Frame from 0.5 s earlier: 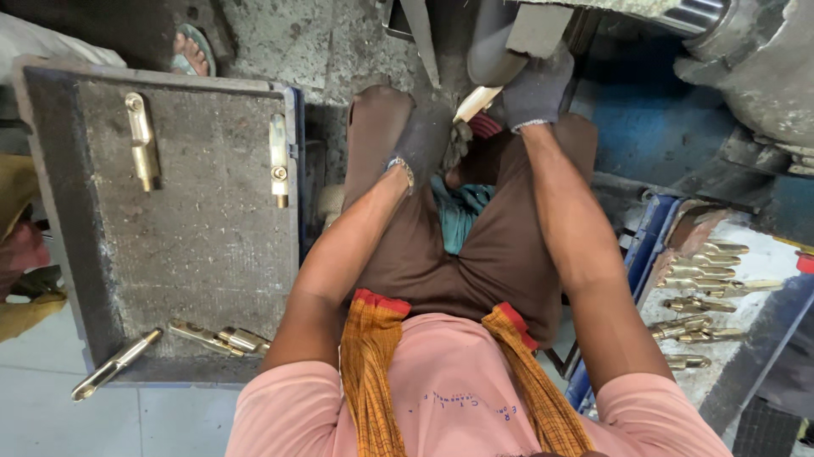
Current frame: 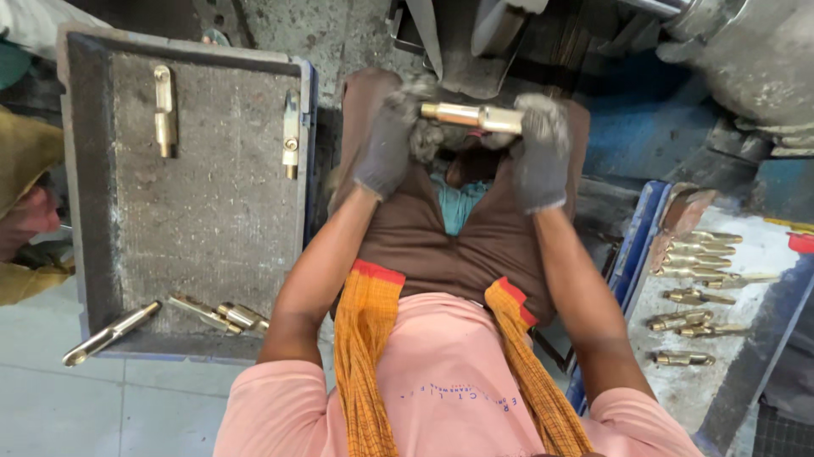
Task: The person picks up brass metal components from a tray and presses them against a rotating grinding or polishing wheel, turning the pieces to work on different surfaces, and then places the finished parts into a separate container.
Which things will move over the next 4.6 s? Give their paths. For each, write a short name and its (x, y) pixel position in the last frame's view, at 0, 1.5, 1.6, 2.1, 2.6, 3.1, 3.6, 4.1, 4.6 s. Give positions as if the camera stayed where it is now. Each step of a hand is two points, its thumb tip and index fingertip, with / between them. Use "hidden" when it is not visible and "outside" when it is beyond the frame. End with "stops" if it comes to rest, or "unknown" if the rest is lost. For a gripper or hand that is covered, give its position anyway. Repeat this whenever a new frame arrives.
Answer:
brass metal component: (473, 117) (445, 75) (446, 77) (459, 74) (476, 137) (481, 111) (475, 98) (473, 101) (463, 116)
left hand: (421, 111)/(433, 108) (401, 51)/(409, 65) (401, 51)/(409, 59) (412, 70)/(413, 59) (438, 97)/(446, 100) (461, 74)/(475, 83) (454, 70)/(468, 76) (456, 82)/(469, 86) (463, 92)/(468, 91)
right hand: (525, 120)/(517, 109) (480, 77)/(472, 81) (483, 75)/(473, 83) (499, 59)/(493, 87) (501, 150)/(511, 149) (484, 134)/(490, 147) (470, 101)/(479, 111) (463, 90)/(466, 100) (459, 161)/(460, 147)

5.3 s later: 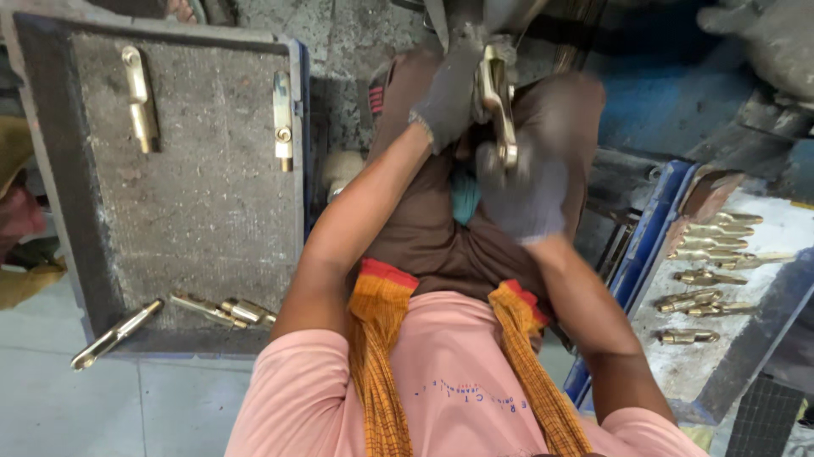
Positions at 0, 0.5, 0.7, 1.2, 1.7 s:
brass metal component: (497, 104) (480, 66) (480, 65) (487, 49) (482, 176)
left hand: (477, 46)/(496, 65) (451, 35)/(469, 45) (455, 34)/(476, 39) (464, 17)/(483, 27) (490, 107)/(514, 119)
right hand: (487, 150)/(501, 157) (471, 72)/(480, 85) (470, 68)/(475, 84) (473, 58)/(475, 59) (438, 226)/(461, 218)

